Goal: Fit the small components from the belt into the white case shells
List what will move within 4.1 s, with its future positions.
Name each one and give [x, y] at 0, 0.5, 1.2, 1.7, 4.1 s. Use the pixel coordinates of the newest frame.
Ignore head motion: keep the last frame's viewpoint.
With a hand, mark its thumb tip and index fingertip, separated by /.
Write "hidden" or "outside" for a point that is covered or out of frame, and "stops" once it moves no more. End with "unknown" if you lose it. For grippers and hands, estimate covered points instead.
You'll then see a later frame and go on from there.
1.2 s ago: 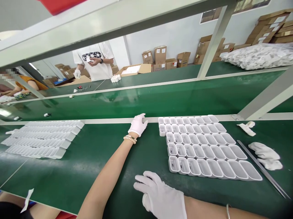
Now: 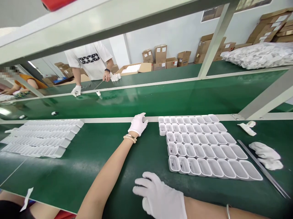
white case shell: [163, 129] [163, 129] [163, 129] [163, 129] [151, 124]
left hand: [146, 121]/[145, 114] [145, 122]/[145, 114] [145, 122]/[145, 114] [145, 122]/[145, 115] [154, 128]/[152, 120]
right hand: [143, 201]/[134, 196] [143, 204]/[138, 192] [150, 206]/[147, 196] [149, 203]/[150, 199] [138, 196]/[141, 195]

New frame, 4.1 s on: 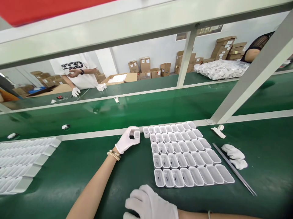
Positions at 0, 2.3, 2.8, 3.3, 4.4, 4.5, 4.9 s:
white case shell: [137, 135] [146, 134] hidden hidden [136, 144] stops
small black and white component: [65, 127] [65, 127] [65, 127] [91, 122] hidden hidden hidden
left hand: [141, 139]/[138, 131] [147, 145]/[148, 140] unknown

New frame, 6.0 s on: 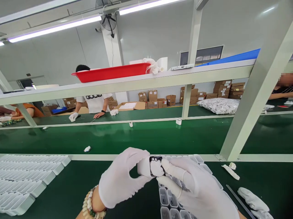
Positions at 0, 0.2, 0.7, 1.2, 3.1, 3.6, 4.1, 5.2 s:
white case shell: [146, 167] [147, 168] [146, 168] [141, 150] [183, 147] stops
white case shell: [153, 161] [153, 161] [153, 161] [153, 161] hidden [149, 164] [152, 171] [150, 171]
small black and white component: [157, 167] [158, 167] [153, 167] [143, 149] [184, 144] stops
small black and white component: [87, 148] [87, 148] [87, 148] [87, 148] [122, 143] [163, 165] [167, 174] [158, 170]
left hand: [146, 172]/[150, 158] [151, 173]/[153, 160] [152, 173]/[154, 161] [146, 156]/[146, 146] unknown
right hand: [167, 172]/[162, 170] [171, 169]/[167, 177] [160, 184]/[156, 176] [178, 149]/[193, 163] [120, 146]/[120, 143] [167, 173]/[163, 159] [170, 184]/[169, 185] [164, 193]/[163, 179]

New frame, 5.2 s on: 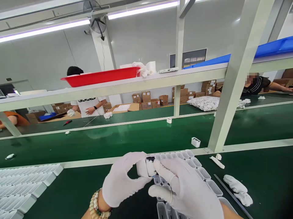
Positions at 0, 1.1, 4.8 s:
white case shell: [144, 168] [148, 171] [160, 149]
small black and white component: [151, 167] [157, 171] [159, 147]
left hand: [147, 173]/[147, 158] [150, 178]/[151, 164] [133, 164]/[131, 163]
right hand: [155, 185]/[156, 175] [162, 173]/[166, 184] outside/[129, 195]

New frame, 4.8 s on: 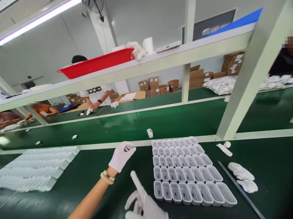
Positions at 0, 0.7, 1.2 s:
left hand: [134, 149]/[133, 148] [128, 204]/[137, 205] outside
right hand: outside/[130, 173] outside/[133, 177] outside

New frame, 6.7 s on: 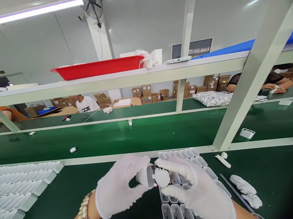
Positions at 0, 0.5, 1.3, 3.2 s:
white case shell: [146, 176] [144, 177] [144, 175] [156, 145]
small black and white component: [161, 177] [159, 177] [154, 173] [157, 142]
left hand: [143, 180]/[149, 164] [141, 180]/[149, 175] [146, 181]/[150, 165] [154, 176]/[153, 176]
right hand: [164, 186]/[152, 167] [163, 187]/[151, 168] [163, 183]/[158, 162] unknown

